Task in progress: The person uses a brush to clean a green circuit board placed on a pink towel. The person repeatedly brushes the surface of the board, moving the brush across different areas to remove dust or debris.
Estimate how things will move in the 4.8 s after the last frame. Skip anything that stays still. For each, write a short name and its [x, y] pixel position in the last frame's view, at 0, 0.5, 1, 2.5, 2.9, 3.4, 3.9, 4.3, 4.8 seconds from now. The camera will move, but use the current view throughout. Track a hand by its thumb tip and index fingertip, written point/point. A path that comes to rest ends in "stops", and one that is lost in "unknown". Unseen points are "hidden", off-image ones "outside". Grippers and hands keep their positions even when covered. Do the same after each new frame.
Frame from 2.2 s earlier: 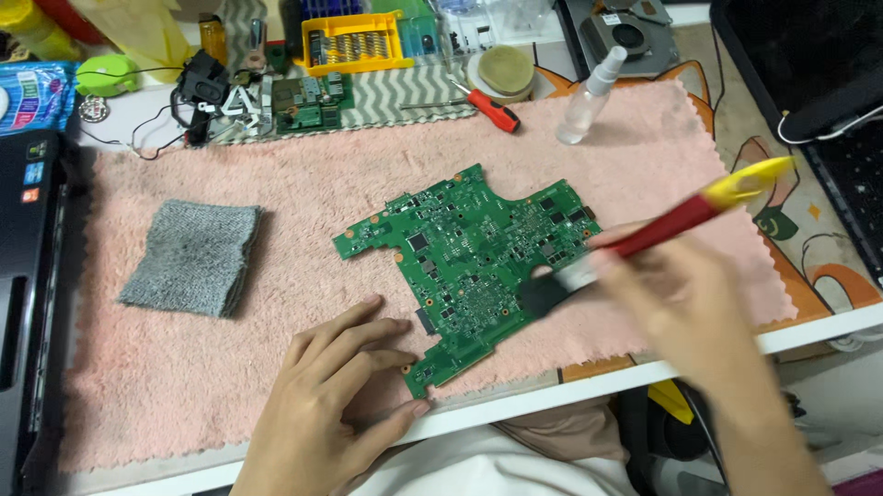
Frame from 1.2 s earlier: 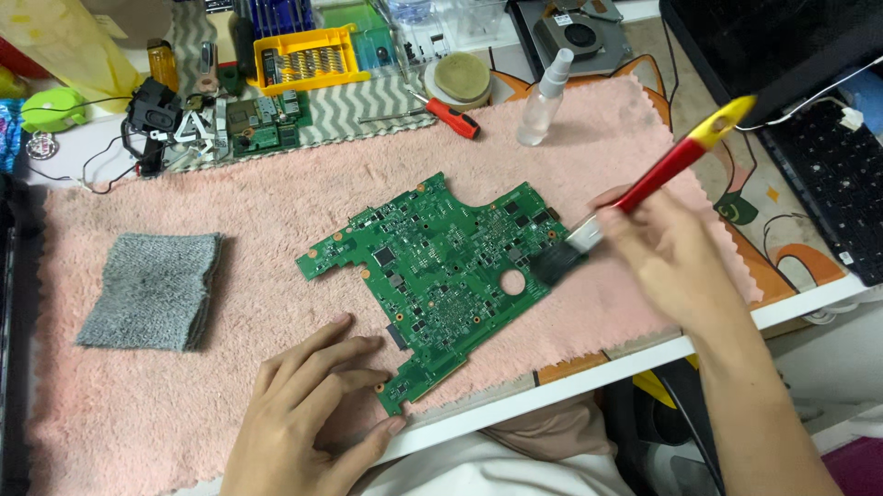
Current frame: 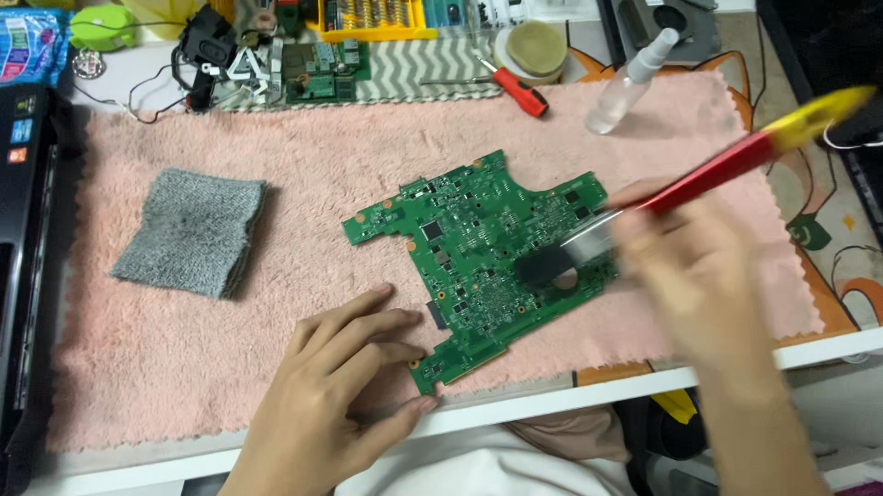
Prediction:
red and yellow paintbrush: [690, 186] [678, 215] [591, 254] [638, 185] [756, 147] [560, 185] [777, 122] [529, 176] [543, 138]
right hand: [622, 219]/[609, 206] [619, 225]/[624, 215] [525, 287]/[518, 271] [565, 209]/[560, 199] [717, 143]/[723, 134] [505, 213]/[495, 196] [690, 142]/[686, 123] [479, 210]/[464, 196] [488, 169]/[478, 157]

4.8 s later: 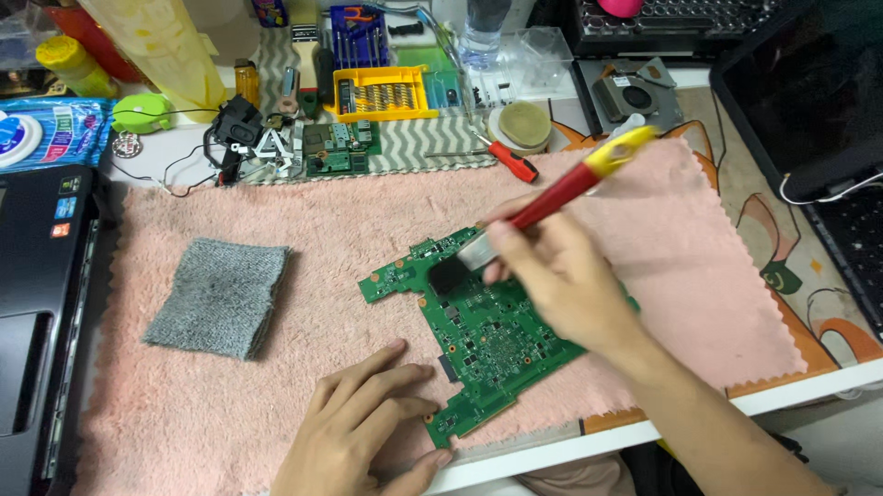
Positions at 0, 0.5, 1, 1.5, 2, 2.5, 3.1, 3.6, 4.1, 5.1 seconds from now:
red and yellow paintbrush: [541, 208] [505, 216] [485, 219] [533, 200] [623, 148] [456, 248] [455, 229] [486, 223] [513, 218] [549, 211]
left hand: [449, 456]/[438, 412] [448, 446]/[434, 407] [420, 411]/[432, 408] [428, 403]/[442, 410] [409, 389]/[434, 419] [398, 394]/[410, 402] [406, 411]/[413, 400] [404, 408]/[414, 401] stops
right hand: [494, 236]/[484, 224] [459, 248]/[449, 242] [437, 239]/[433, 233] [481, 220]/[478, 220] [573, 158]/[566, 164] [399, 283]/[384, 284] [415, 252]/[395, 258] [437, 242]/[420, 240] [456, 236]/[443, 230] [496, 236]/[471, 231]

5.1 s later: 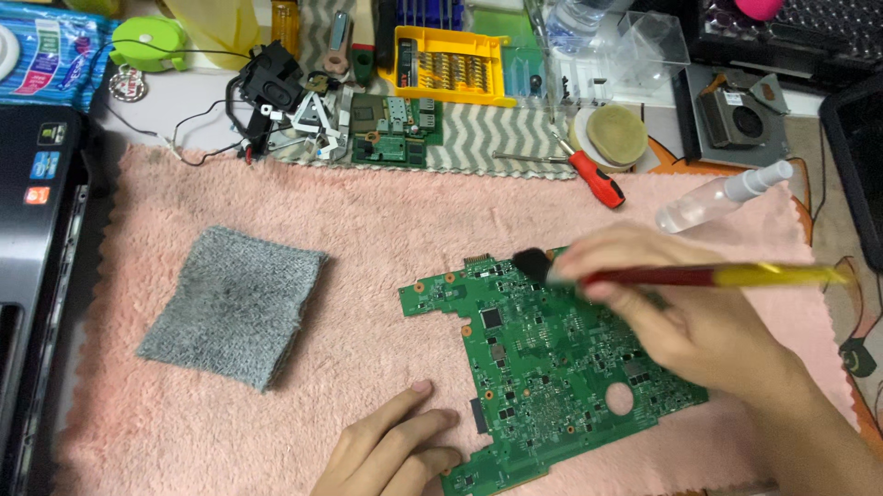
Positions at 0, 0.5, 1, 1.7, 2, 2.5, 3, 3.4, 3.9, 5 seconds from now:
red and yellow paintbrush: [669, 274] [704, 255] [718, 294] [823, 362] [829, 368] [871, 408] [882, 423] [846, 336] outside outside
left hand: [446, 468]/[456, 462] [445, 455]/[455, 463] [443, 450]/[454, 460] [446, 459]/[450, 455] [433, 462]/[442, 447] [420, 449]/[436, 446] [416, 458]/[429, 442] [425, 456]/[436, 441] [487, 495]/[454, 457] outside/[458, 459]
right hand: [589, 286]/[557, 273] [625, 274]/[595, 266] [646, 318]/[608, 309] [726, 341]/[694, 322] [731, 351]/[700, 332] [773, 390]/[744, 363] [786, 409]/[752, 390] [773, 364]/[728, 349] [786, 430]/[755, 430] [768, 388]/[743, 363]

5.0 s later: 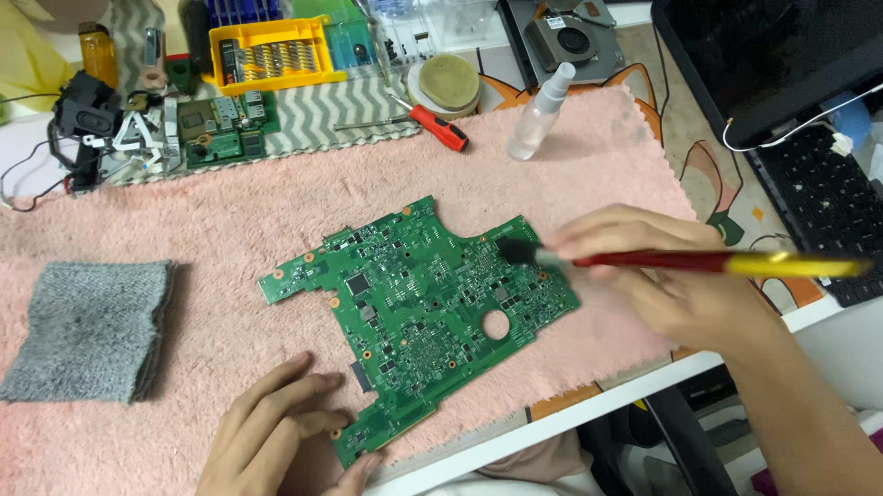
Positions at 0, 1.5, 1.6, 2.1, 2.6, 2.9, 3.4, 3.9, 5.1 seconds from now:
red and yellow paintbrush: [673, 260] [580, 229] [549, 201] [545, 309] [523, 239] [501, 290] [471, 243] [525, 386] outside
left hand: [384, 449]/[348, 419] [378, 462]/[350, 429] [377, 462]/[349, 429] [377, 461]/[349, 427] [376, 462]/[347, 434] [377, 463]/[347, 434] [376, 466]/[342, 436] [371, 466]/[336, 435] [373, 494]/[325, 393]
right hand: [586, 271]/[562, 256] [510, 272]/[478, 271] [488, 218]/[463, 197] [500, 333]/[480, 326] [458, 253]/[433, 241] [472, 305]/[435, 307] [407, 266]/[385, 255] [485, 432]/[454, 434] outside

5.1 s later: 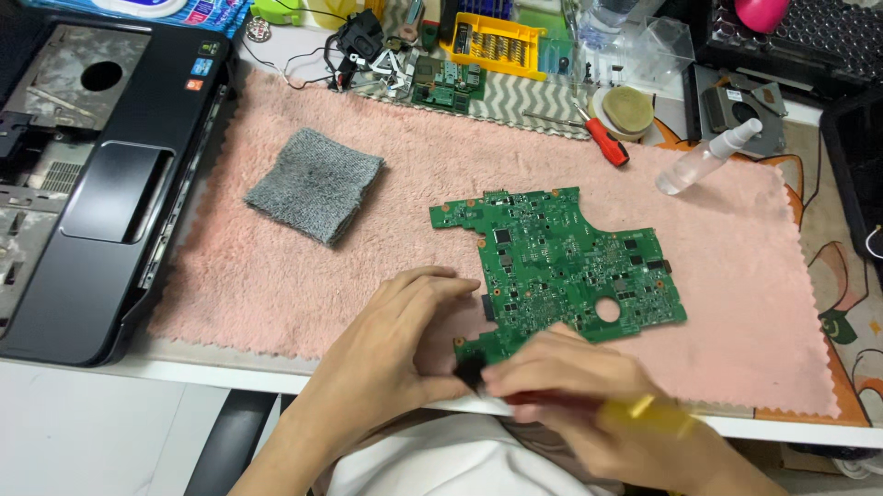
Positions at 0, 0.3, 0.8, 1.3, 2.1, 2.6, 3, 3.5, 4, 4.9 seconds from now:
red and yellow paintbrush: [566, 400] [581, 410] [742, 350] [733, 296] [845, 329] [771, 198] [606, 98] [485, 131] [515, 135] [497, 148]
large green circuit board: [550, 273] [550, 273] [550, 273] [546, 271] [558, 276] [551, 289] [536, 276] stops
left hand: [470, 393]/[473, 294] [486, 396]/[472, 304] [504, 356]/[490, 286] [479, 266]/[466, 238] [470, 221]/[480, 213] [487, 243]/[489, 227] [500, 273]/[484, 237] [453, 356]/[433, 331] [443, 349]/[438, 327] [445, 343]/[440, 322]
right hand: [515, 409]/[495, 399] [533, 410]/[510, 396] [683, 354]/[648, 336] [742, 276]/[679, 271] [881, 309]/[834, 295] [688, 231]/[693, 206] [516, 151]/[519, 123] [436, 174]/[437, 159] [444, 170]/[445, 162] [447, 171]/[442, 168]

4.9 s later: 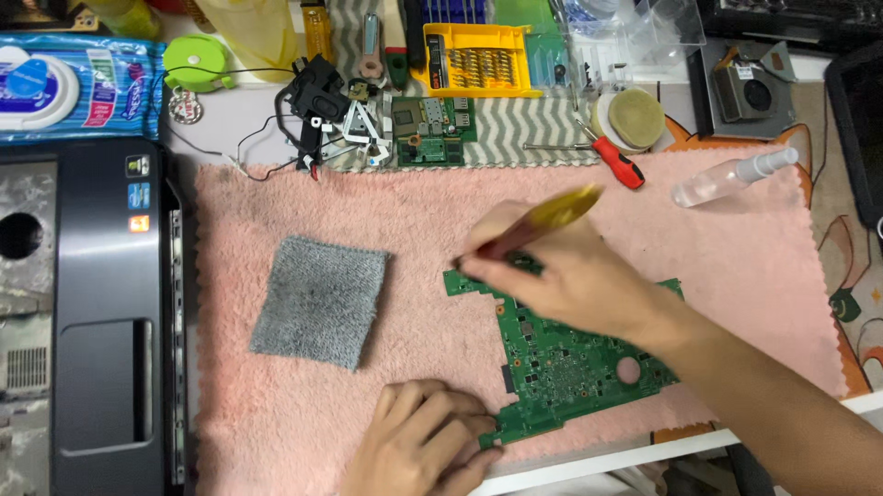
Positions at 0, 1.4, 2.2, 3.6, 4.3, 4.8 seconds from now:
red and yellow paintbrush: [521, 234] [570, 246] [606, 189] [588, 230] [629, 211] [627, 214]
left hand: [503, 446]/[490, 421] [473, 309]/[460, 272] [470, 300]/[466, 283] [462, 305]/[443, 269] [461, 306]/[443, 273] [461, 306]/[437, 265]
right hand: [470, 270]/[462, 263] [539, 285]/[530, 283] [550, 228]/[548, 217] [566, 275]/[552, 269] [599, 247]/[590, 250] [587, 249]/[579, 251]

